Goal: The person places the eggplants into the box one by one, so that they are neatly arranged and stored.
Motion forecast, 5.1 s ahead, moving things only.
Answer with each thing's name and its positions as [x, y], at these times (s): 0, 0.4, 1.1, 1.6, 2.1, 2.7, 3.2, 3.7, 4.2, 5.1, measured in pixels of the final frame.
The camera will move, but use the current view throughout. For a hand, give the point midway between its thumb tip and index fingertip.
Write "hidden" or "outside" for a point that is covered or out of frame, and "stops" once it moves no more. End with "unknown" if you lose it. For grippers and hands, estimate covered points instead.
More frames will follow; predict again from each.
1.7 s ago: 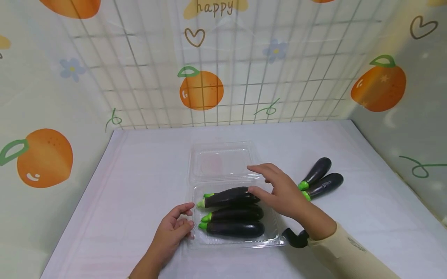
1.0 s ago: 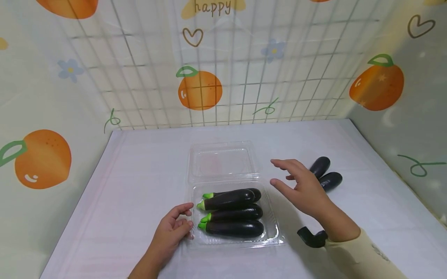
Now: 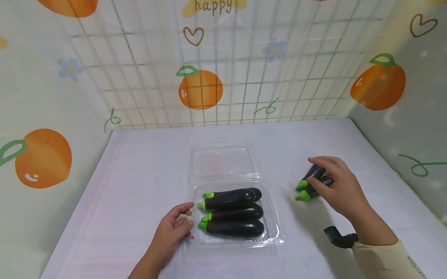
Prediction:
dark purple eggplant with green stem: [318, 188] [318, 188] [318, 188] [318, 188] [320, 185] [323, 185] [326, 182] [324, 177] [319, 175] [289, 174]
right hand: [319, 169] [330, 168] [335, 171] [334, 173] [332, 175] [336, 184] [338, 181] [336, 177] [331, 175] [304, 174]

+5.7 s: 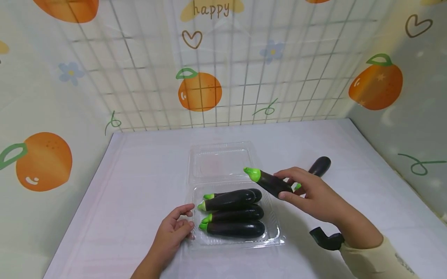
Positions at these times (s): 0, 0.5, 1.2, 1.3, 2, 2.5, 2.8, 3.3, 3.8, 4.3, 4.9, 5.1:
dark purple eggplant with green stem: [270, 182] [258, 194] [237, 214] [235, 218] [235, 230] stops
right hand: [287, 184] [276, 195] [258, 214] [255, 217] [256, 225] [262, 217] [285, 189] [317, 164] [329, 161] [327, 161] [329, 166] [329, 165]

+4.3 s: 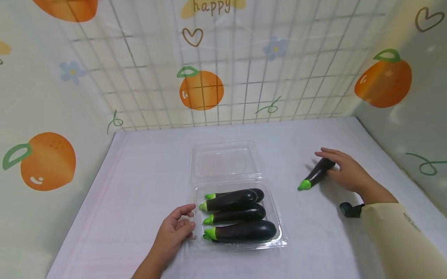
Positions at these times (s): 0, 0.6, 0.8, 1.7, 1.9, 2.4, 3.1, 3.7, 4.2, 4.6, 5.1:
dark purple eggplant with green stem: [318, 173] [321, 172] [320, 167] [319, 158] [316, 157] [303, 163] [271, 185] [243, 203] [238, 208] [234, 212] [234, 214]
right hand: [331, 161] [333, 165] [333, 165] [332, 160] [328, 160] [317, 165] [286, 186] [263, 205] [261, 209] [256, 211] [256, 211]

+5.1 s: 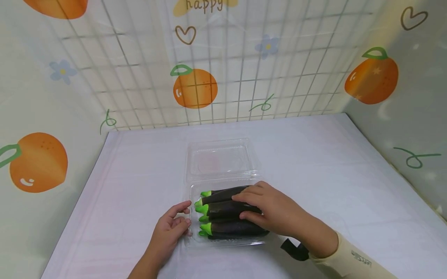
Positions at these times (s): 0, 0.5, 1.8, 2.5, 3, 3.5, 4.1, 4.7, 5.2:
clear plastic clamshell box: [228, 198] [228, 198] [228, 198] [228, 198] [228, 195] [232, 203] [233, 203] [233, 212] [231, 213]
right hand: [251, 206] [257, 199] [278, 169] [271, 169] [271, 169] [271, 176] [278, 172] [279, 189] [286, 208]

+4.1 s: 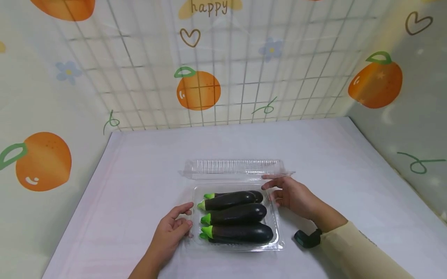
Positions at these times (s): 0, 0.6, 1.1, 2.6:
clear plastic clamshell box: [235, 205] [234, 215] stops
left hand: [209, 209] [208, 209] [208, 209] [207, 225]
right hand: [280, 175] [281, 192] [288, 211] [293, 224]

